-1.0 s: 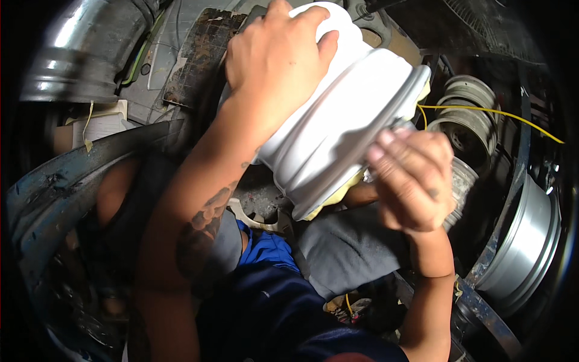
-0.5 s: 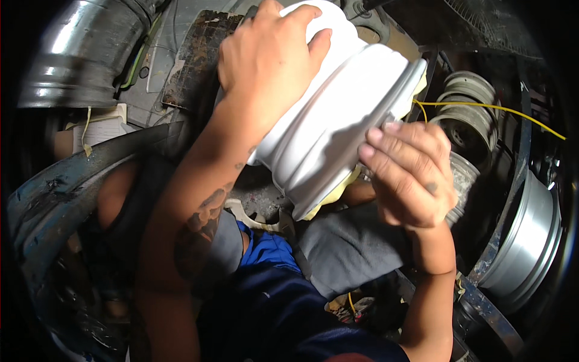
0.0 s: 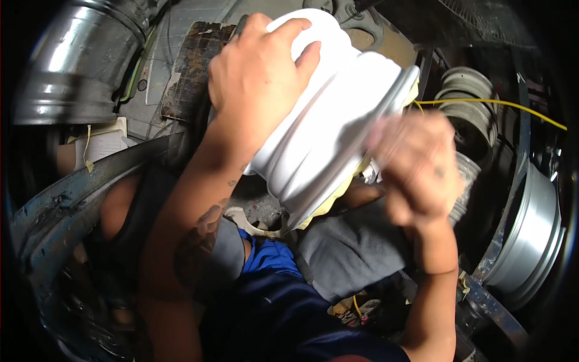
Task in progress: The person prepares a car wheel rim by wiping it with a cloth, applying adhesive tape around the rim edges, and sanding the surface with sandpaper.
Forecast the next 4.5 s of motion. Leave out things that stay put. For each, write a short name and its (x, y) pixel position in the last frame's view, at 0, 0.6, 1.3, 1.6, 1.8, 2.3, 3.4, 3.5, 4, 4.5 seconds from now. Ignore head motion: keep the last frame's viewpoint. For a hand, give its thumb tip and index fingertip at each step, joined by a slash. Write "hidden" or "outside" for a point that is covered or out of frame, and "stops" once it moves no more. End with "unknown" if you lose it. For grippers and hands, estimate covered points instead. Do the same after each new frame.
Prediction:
white wheel rim with yellow tape: (317, 118) (320, 116) (316, 117) (316, 118) (319, 119) (317, 117) (316, 116) (314, 120) (290, 122) (301, 128)
folded piece of sandpaper: hidden hidden hidden hidden (343, 162) hidden (387, 204) (409, 169) (404, 153) (392, 149)
left hand: (311, 50)/(299, 29) (306, 53)/(297, 31) (301, 54)/(293, 32) (305, 58)/(297, 35) (306, 57)/(296, 34) (307, 53)/(296, 32) (297, 56)/(288, 35) (287, 55)/(273, 32) (279, 42)/(264, 20) (302, 55)/(293, 25)
right hand: (368, 176)/(360, 160) (376, 170)/(363, 152) (372, 164)/(370, 146) (384, 164)/(379, 146) (352, 192)/(346, 183) (375, 177)/(367, 160) (394, 203)/(374, 172) (421, 169)/(404, 121) (391, 155)/(396, 131) (384, 174)/(393, 153)

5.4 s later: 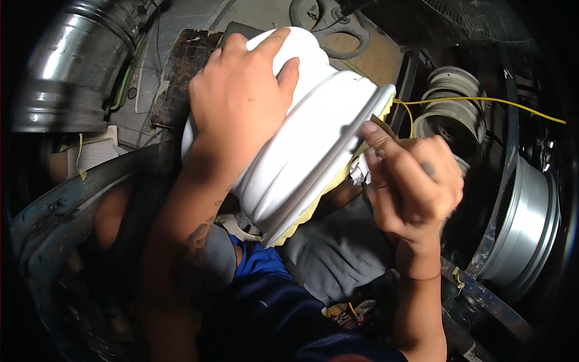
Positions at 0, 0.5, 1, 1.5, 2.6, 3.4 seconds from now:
white wheel rim with yellow tape: (289, 136) (289, 134) (288, 136) (286, 134) (272, 127) (278, 138)
folded piece of sandpaper: (382, 131) (369, 132) (355, 167) (345, 191) (346, 169) (363, 197)
left hand: (289, 66)/(280, 37) (286, 64)/(276, 35) (284, 64)/(273, 36) (262, 48)/(245, 25) (256, 55)/(259, 42) (260, 76)/(251, 63)
right hand: (361, 177)/(351, 151) (349, 174)/(345, 156) (390, 146)/(387, 128) (348, 186)/(338, 195) (357, 162)/(347, 171) (359, 192)/(370, 190)

